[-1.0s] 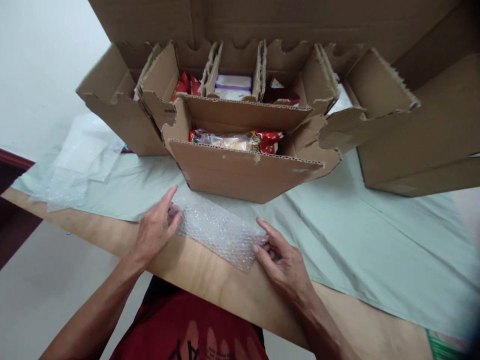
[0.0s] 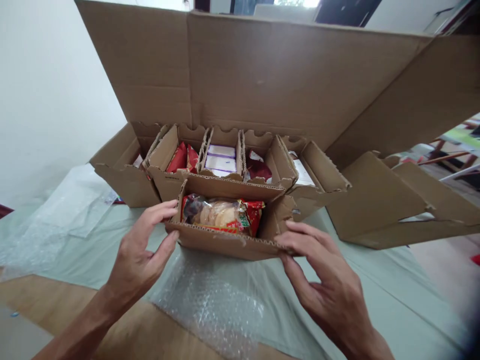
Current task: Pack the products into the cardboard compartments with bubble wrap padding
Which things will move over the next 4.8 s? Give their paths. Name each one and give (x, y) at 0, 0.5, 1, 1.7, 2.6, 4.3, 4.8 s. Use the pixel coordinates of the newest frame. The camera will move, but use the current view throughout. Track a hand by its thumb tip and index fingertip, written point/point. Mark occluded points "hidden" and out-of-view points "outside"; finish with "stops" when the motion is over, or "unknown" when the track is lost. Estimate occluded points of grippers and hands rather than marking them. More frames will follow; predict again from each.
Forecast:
small bubble wrap sheet: (210, 305) (210, 305) (204, 308) (190, 324) (196, 312) hidden hidden
left hand: (173, 226)/(178, 209) (163, 250)/(152, 216) (175, 330)/(188, 321) outside (172, 337)/(177, 308) (178, 273)/(177, 243) (187, 251)/(204, 251)
right hand: (288, 246)/(276, 239) (301, 281)/(296, 265) outside outside outside/(190, 358) unknown

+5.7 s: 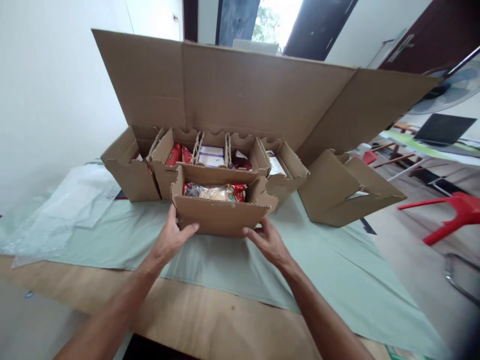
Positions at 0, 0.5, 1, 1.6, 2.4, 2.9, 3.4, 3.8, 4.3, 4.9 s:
cardboard box with cracker bag: (221, 203) (189, 228) (223, 256) (286, 245) (319, 231) (309, 204) (303, 184) stops
cardboard box with white carton: (282, 170) (282, 170) (282, 170) (282, 170) (282, 170) (282, 170) (282, 170) (281, 179) (347, 283) (265, 242)
left hand: (199, 220)/(187, 199) (154, 275)/(142, 243) (175, 304)/(165, 266) (255, 334)/(238, 278) (362, 355)/(326, 277) (372, 281)/(336, 237) (313, 282)/(307, 247) (201, 279)/(201, 264) (224, 284)/(232, 263) (211, 264)/(204, 234)
right hand: (244, 225)/(246, 217) (230, 259)/(230, 256) (272, 293)/(269, 269) (352, 279)/(340, 254) unknown

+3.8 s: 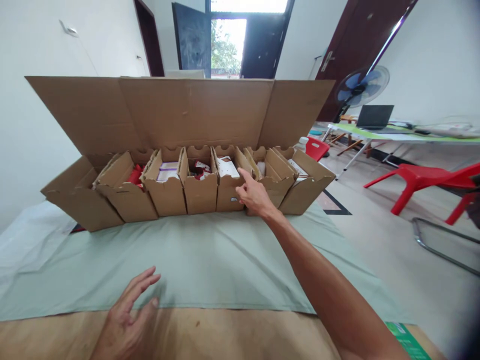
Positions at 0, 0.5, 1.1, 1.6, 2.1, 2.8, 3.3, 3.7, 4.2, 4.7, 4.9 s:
cardboard box with white carton: (232, 178) (283, 260) (201, 237) (159, 209) (148, 215) stops
small bubble wrap sheet: hidden hidden hidden outside outside outside hidden outside (140, 308) (146, 304) (137, 305)
left hand: (156, 294)/(160, 278) (176, 292)/(186, 268) (162, 273)/(159, 245) (134, 253)/(117, 227) (20, 248)/(11, 243) outside outside/(33, 335) (76, 282)/(76, 295) (125, 342)/(139, 323) outside/(135, 344) (108, 340)/(118, 339)
right hand: (240, 190)/(236, 175) (339, 317)/(331, 297) (247, 278)/(249, 266) (194, 235)/(201, 224) (199, 237)/(206, 231) (206, 234)/(210, 230) (155, 288)/(163, 243) (160, 279)/(170, 278) (211, 293)/(205, 269) (207, 329)/(197, 331) (206, 324)/(203, 308)

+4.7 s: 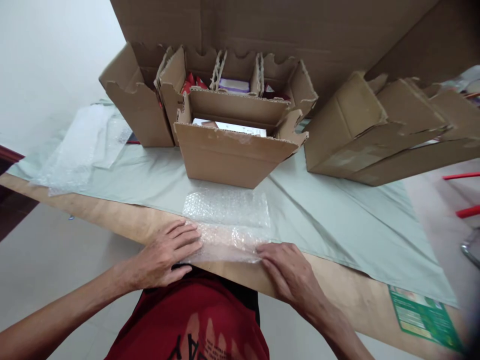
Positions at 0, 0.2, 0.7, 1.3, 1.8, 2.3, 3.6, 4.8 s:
small bubble wrap sheet: (227, 226) (230, 227) (236, 226) (245, 247) (241, 253) (233, 228) (235, 240) (275, 128)
left hand: (188, 260)/(203, 247) (186, 239)/(192, 240) (191, 212)/(188, 204) (215, 197)/(222, 191) (221, 280)/(234, 237) (212, 242)/(220, 219) (217, 242)/(224, 221) (214, 223)/(222, 218)
right hand: (267, 257)/(257, 255) (275, 256)/(271, 242) (269, 231)/(276, 213) (258, 288)/(265, 253) (260, 302)/(245, 267) (251, 259)/(245, 235) (250, 251)/(250, 238) (285, 128)/(286, 129)

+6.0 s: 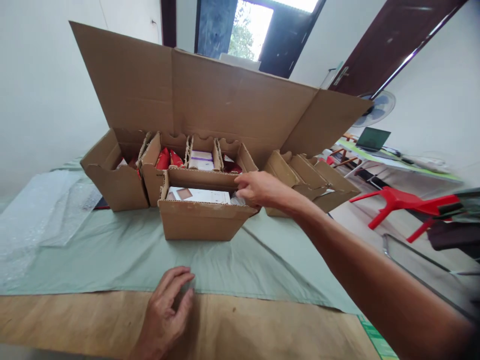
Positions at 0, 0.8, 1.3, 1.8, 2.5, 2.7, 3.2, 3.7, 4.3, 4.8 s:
cardboard box with white carton: (206, 205) (215, 254) (272, 255) (261, 241) (282, 221) (287, 214) (277, 189) (273, 182) stops
cardboard box with dark red pouch: (236, 158) (236, 158) (236, 158) (236, 158) (236, 158) (236, 158) (236, 158) (236, 158) (233, 172) (261, 240)
left hand: (185, 286)/(191, 278) (169, 291)/(157, 267) (228, 326)/(213, 279) (245, 337)/(237, 285) (280, 317)/(277, 267) (298, 298)/(284, 253) (292, 243)/(284, 218) (203, 274)/(209, 258) (177, 277)/(183, 264) (175, 280)/(177, 261)
right hand: (246, 193)/(240, 193) (258, 274)/(252, 266) (302, 269)/(300, 265) (287, 234)/(287, 214) (298, 220)/(284, 208) (306, 219)/(286, 210) (280, 220)/(278, 218) (283, 220)/(276, 217) (235, 178)/(231, 169) (291, 274)/(288, 275)

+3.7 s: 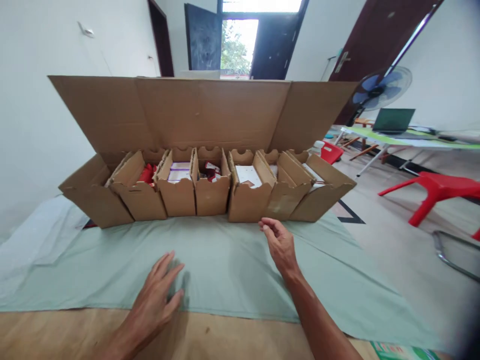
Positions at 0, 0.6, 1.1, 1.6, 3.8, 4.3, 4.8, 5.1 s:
cardboard box with dark red pouch: (211, 181) (205, 177) (213, 243) (257, 293) (210, 210) (180, 222) stops
long bubble wrap sheet: (30, 240) (30, 240) (30, 240) (30, 240) hidden hidden hidden outside
left hand: (177, 286)/(185, 268) (150, 290)/(158, 276) (144, 292)/(148, 273) (190, 292)/(184, 250) unknown
right hand: (260, 221)/(258, 219) (206, 183)/(202, 174) (239, 281)/(238, 283) outside/(295, 321) (220, 242)/(224, 232) outside/(61, 323) (176, 357)/(143, 346) (233, 294)/(232, 296)

